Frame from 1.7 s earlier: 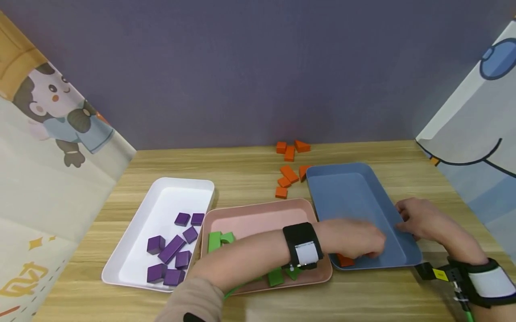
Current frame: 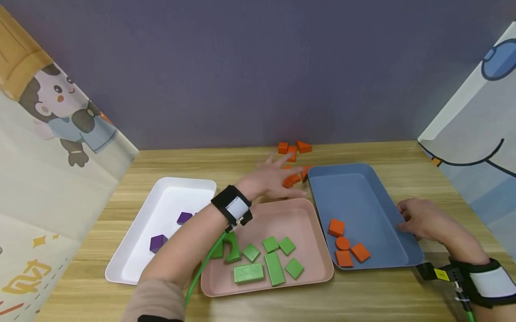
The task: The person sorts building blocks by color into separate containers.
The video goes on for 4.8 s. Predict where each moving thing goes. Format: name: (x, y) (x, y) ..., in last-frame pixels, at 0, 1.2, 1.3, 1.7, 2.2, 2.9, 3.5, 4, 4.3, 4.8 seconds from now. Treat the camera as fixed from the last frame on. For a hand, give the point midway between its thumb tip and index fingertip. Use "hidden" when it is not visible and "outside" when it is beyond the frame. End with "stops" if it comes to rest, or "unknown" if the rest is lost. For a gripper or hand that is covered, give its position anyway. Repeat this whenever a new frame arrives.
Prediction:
orange square block: hidden hidden hidden (325, 194) hidden hidden (363, 240) stops
left hand: (309, 182) (281, 190) (287, 188) (327, 198) (377, 235) (379, 248) (364, 232) (325, 177) (308, 168) (294, 183)

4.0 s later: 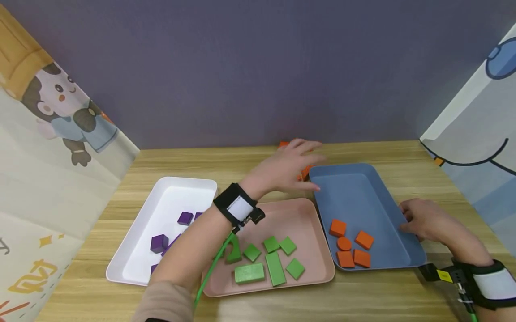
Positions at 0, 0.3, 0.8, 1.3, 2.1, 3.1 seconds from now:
orange square block: (287, 182) (287, 182) (287, 182) (290, 185) hidden (358, 217)
left hand: (326, 177) (310, 168) (296, 182) (293, 188) (304, 184) (359, 221)

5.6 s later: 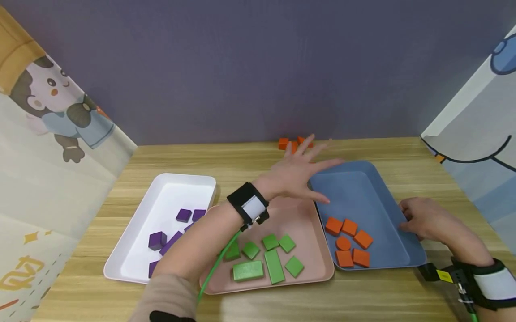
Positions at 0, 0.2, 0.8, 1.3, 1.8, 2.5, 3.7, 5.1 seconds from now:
long orange rectangular block: hidden (297, 168) (297, 168) (291, 170) (292, 173) (319, 170) (351, 206) (346, 203)

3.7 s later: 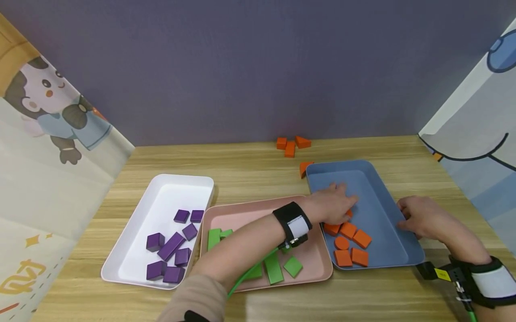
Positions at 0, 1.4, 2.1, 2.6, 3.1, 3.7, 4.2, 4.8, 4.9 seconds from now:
orange half-round block: (304, 167) (304, 167) (304, 167) (299, 172) (296, 173) (327, 174) (332, 193) stops
left hand: (360, 211) (341, 175) (316, 178) (307, 173) (299, 175) (332, 177) (339, 197) (337, 198) (334, 198)

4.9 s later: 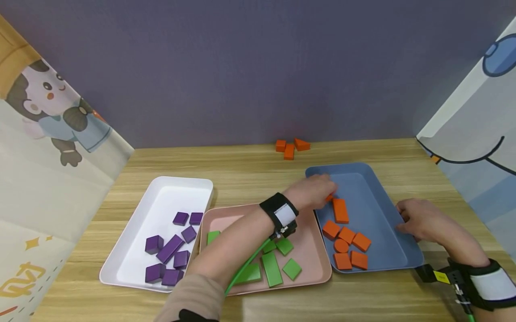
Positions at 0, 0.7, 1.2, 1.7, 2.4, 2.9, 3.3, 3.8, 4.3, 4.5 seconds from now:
orange cube block: (281, 145) (281, 145) (281, 145) hidden hidden (276, 156) (276, 158) (300, 156) (356, 185) (369, 202)
left hand: (333, 200) (333, 205) (331, 188) (305, 157) (293, 159) (281, 160) (283, 161) (309, 160) (365, 191) (374, 207)

